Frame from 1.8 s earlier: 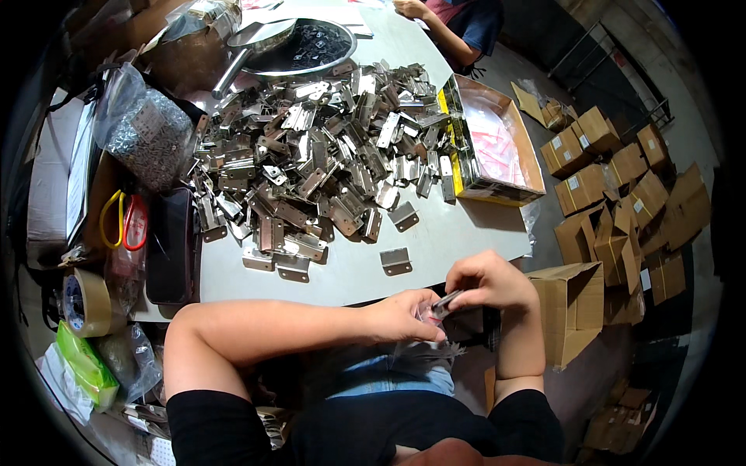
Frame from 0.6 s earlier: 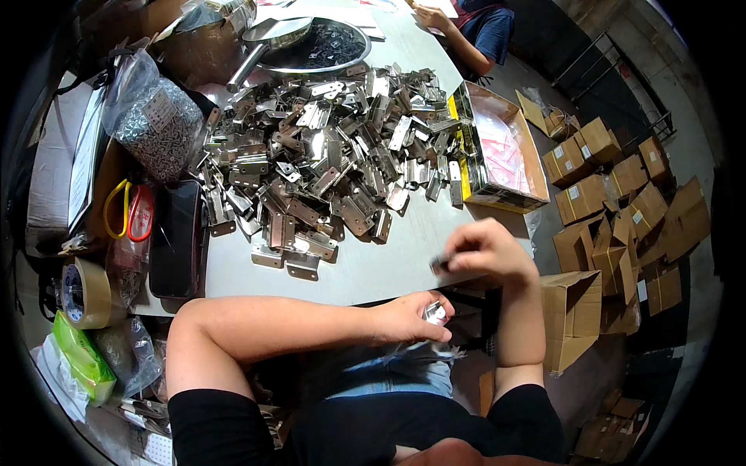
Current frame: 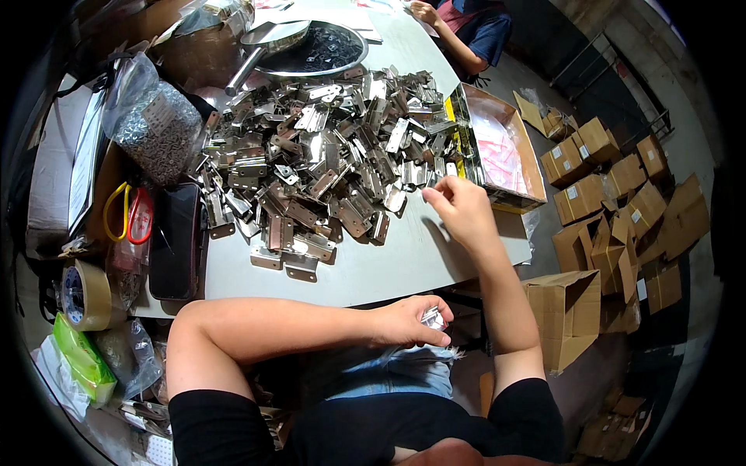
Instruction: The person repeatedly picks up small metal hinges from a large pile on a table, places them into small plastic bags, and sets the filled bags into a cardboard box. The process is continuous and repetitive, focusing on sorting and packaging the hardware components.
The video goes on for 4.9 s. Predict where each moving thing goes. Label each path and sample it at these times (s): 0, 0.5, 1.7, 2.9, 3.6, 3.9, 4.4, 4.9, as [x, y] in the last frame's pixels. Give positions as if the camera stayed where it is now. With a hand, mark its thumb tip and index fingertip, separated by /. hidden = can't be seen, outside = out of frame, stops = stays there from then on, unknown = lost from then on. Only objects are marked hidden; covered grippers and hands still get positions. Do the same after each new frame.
small metal hinge: [431, 186] [433, 248] [434, 282] hidden hidden hidden hidden hidden
small metal hinge: [395, 200] [395, 200] [395, 200] [409, 219] [411, 239] [420, 236] [421, 246] [452, 298]
small metal hinge: [379, 227] [379, 227] [379, 227] [379, 227] [410, 232] [447, 230] [422, 240] [454, 294]
left hand: [450, 342]/[450, 322] [446, 349]/[447, 327] [447, 338]/[442, 321] [450, 353]/[451, 335] [446, 357]/[447, 337] [445, 356]/[446, 337] [448, 343]/[446, 323] [444, 337]/[443, 313]
right hand: [425, 200]/[437, 200] [440, 263]/[453, 256] [444, 295]/[448, 285] [411, 224]/[409, 212] [414, 235]/[414, 230] [444, 230]/[445, 224] [435, 241]/[433, 232] [458, 302]/[456, 290]

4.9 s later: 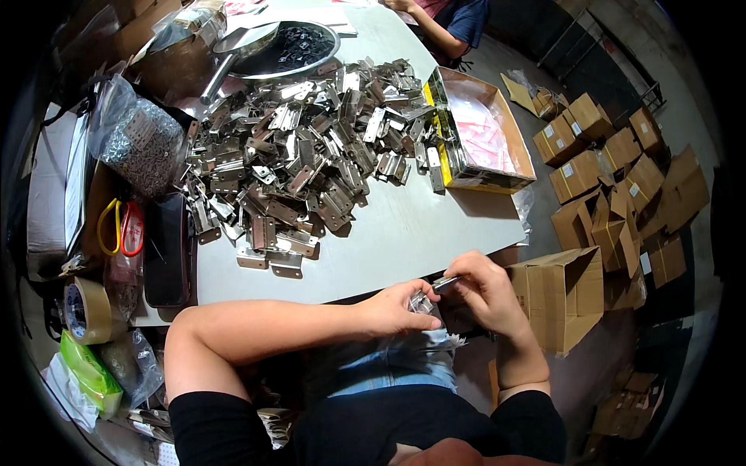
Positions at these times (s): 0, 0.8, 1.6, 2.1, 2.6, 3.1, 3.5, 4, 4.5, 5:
small clear zip bag: [421, 305] [421, 312] [423, 280] [411, 245] [425, 245] [433, 253] [581, 269] hidden hidden hidden
small clear zip bag: hidden hidden hidden hidden hidden hidden hidden hidden [508, 163] [439, 261]
small metal hinge: [444, 285] [428, 312] hidden hidden hidden hidden hidden hidden hidden hidden
small metal hinge: [444, 281] [427, 309] hidden hidden hidden hidden hidden hidden hidden hidden
left hand: [439, 326]/[437, 301] [437, 337]/[435, 299] [439, 311]/[441, 258] [424, 265]/[419, 233] [413, 236]/[414, 237] [411, 239]/[410, 240] [413, 246]/[410, 242] [415, 250]/[411, 244] [421, 254]/[414, 225] [422, 245]/[432, 239]
right hand: [450, 289]/[447, 277] [439, 319]/[437, 308] [432, 296]/[436, 285] [424, 262]/[427, 250] [432, 245]/[437, 235] [461, 258]/[471, 258] [582, 271]/[582, 278] [513, 150]/[519, 146] [505, 160]/[504, 163] [447, 283]/[448, 284]

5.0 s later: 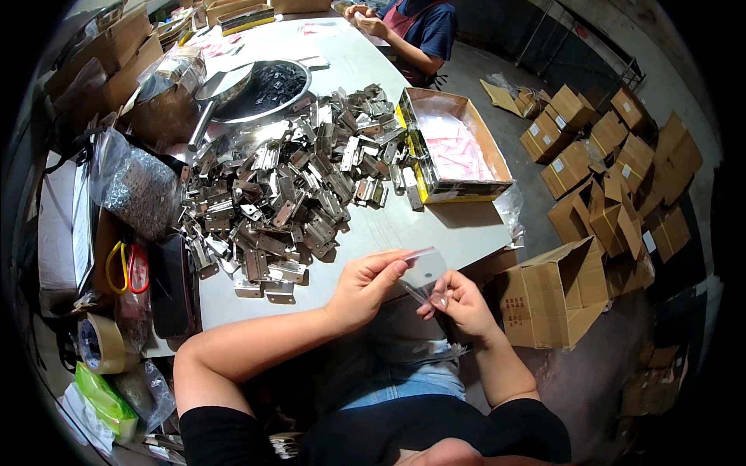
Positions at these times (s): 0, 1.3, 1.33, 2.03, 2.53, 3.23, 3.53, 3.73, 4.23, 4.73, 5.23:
small clear zip bag: [423, 275] [406, 316] [405, 316] [419, 334] [420, 333] [414, 310] [412, 311] [420, 326] [411, 315] [415, 318] [417, 322]
small metal hinge: [415, 198] [415, 198] [415, 198] [383, 259] [379, 260] [379, 260] [379, 260] [379, 260] [426, 301] hidden hidden
small metal hinge: [409, 177] [409, 177] [409, 177] [409, 177] [404, 215] [405, 267] [414, 256] [377, 247] [416, 288] hidden hidden
small metal hinge: hidden hidden hidden hidden hidden hidden hidden hidden hidden [376, 194] [409, 213]
left hand: [403, 261]/[413, 255] [411, 326]/[420, 292] [412, 325]/[420, 291] [422, 349]/[437, 315] [423, 347]/[437, 314] [425, 327]/[429, 274] [425, 330]/[428, 280] [426, 342]/[431, 299] [427, 335]/[433, 305] [427, 335]/[433, 308] [429, 342]/[434, 316]
right hand: [435, 295]/[436, 295] [416, 350]/[410, 327] [420, 347]/[412, 324] [390, 254]/[388, 245] [422, 214]/[412, 203] [416, 280]/[419, 267] [422, 267]/[421, 256] [394, 259]/[393, 249] [434, 307]/[427, 294] [399, 237]/[393, 223] [413, 216]/[408, 199]

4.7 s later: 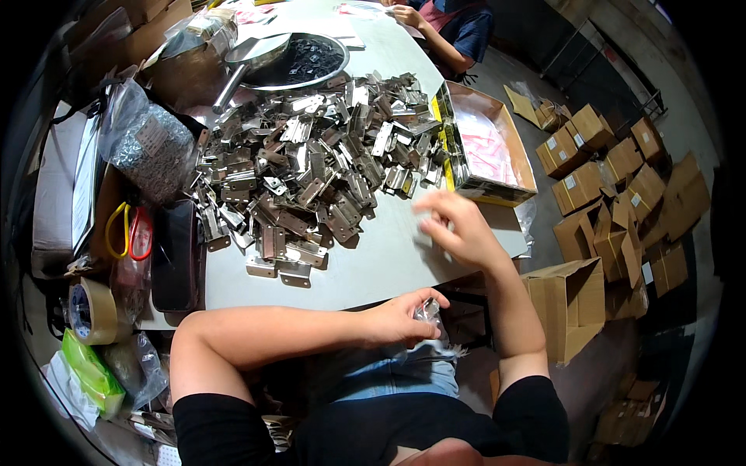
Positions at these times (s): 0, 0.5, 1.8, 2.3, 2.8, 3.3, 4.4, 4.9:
small metal hinge: [409, 184] [439, 208] hidden hidden hidden hidden hidden hidden
small metal hinge: hidden [389, 197] [389, 197] [396, 184] [386, 194] [389, 206] [401, 197] [405, 205]
right hand: [427, 231]/[421, 216] [440, 211]/[438, 193] [434, 283]/[429, 275] [401, 182]/[402, 183] [388, 197]/[393, 195] [398, 208]/[405, 201] [410, 205]/[415, 202] [400, 211]/[403, 205]

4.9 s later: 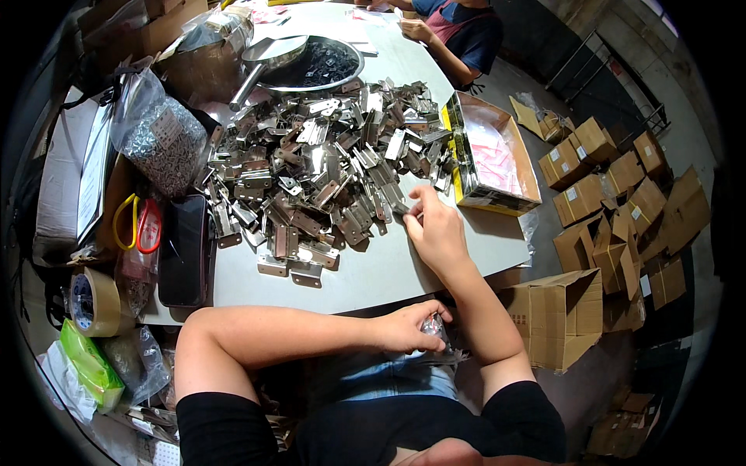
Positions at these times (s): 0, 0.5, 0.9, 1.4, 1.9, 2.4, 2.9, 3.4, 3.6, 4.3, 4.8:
small clear zip bag: [432, 327] [432, 315] [432, 322] [433, 322] [433, 323] [433, 323] [431, 319] [429, 316] [423, 314] [422, 308] [429, 311]
small metal hinge: [414, 210] [447, 289] [442, 311] hidden hidden hidden hidden hidden hidden hidden hidden
small stack of metal hinges: hidden [393, 196] [393, 196] [388, 199] [392, 209] [425, 235] [433, 257] [451, 299] [453, 311] [456, 298] [470, 301]
left hand: [444, 347]/[449, 319] [448, 337]/[452, 308] [447, 343]/[450, 313] [450, 343]/[452, 312] [451, 345]/[453, 314] [451, 345]/[452, 315] [450, 339]/[450, 310] [449, 333]/[448, 309] [450, 330]/[450, 312] [448, 309]/[444, 305] [446, 335]/[452, 310]
right hand: [408, 216]/[411, 210] [459, 302]/[459, 291] [445, 320]/[445, 310] [398, 205]/[402, 200] [383, 214]/[395, 206] [431, 236]/[430, 229] [444, 270]/[439, 259] [464, 306]/[471, 299] [465, 315]/[476, 313] [461, 308]/[462, 294] [467, 312]/[466, 299]

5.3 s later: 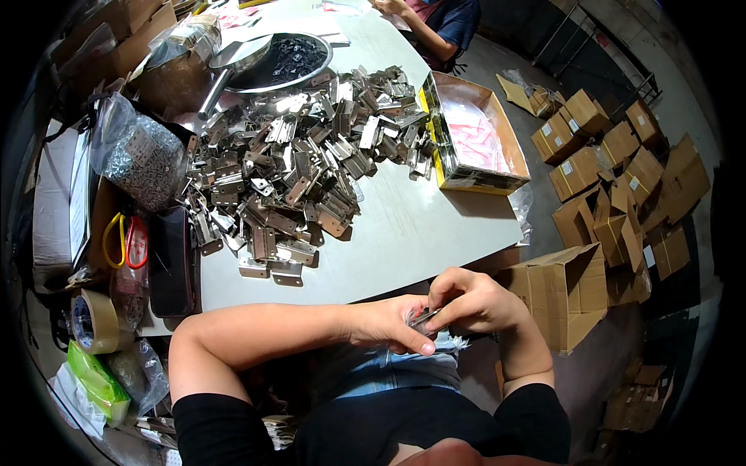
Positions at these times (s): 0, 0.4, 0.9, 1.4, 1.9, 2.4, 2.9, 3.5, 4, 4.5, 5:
small clear zip bag: [417, 323] [419, 301] [421, 288] [414, 257] [406, 252] [417, 244] [426, 253] hidden hidden hidden hidden
small clear zip bag: hidden hidden hidden hidden hidden hidden hidden hidden hidden [479, 144] [416, 266]
left hand: [433, 349]/[439, 328] [438, 325]/[450, 285] [438, 322]/[440, 250] [430, 280]/[429, 238] [423, 263]/[421, 233] [407, 236]/[406, 235] [402, 239]/[403, 241] [401, 250]/[400, 241] [406, 256]/[403, 246] [415, 259]/[411, 251] [416, 258]/[420, 252]
right hand: [443, 325]/[433, 325] [440, 320]/[430, 308] [426, 310]/[430, 297] [423, 273]/[423, 261] [420, 255]/[420, 245] [423, 243]/[428, 233] [453, 259]/[457, 256] [576, 256]/[576, 258] [479, 154]/[478, 146] [484, 147]/[485, 142] [418, 276]/[424, 270]

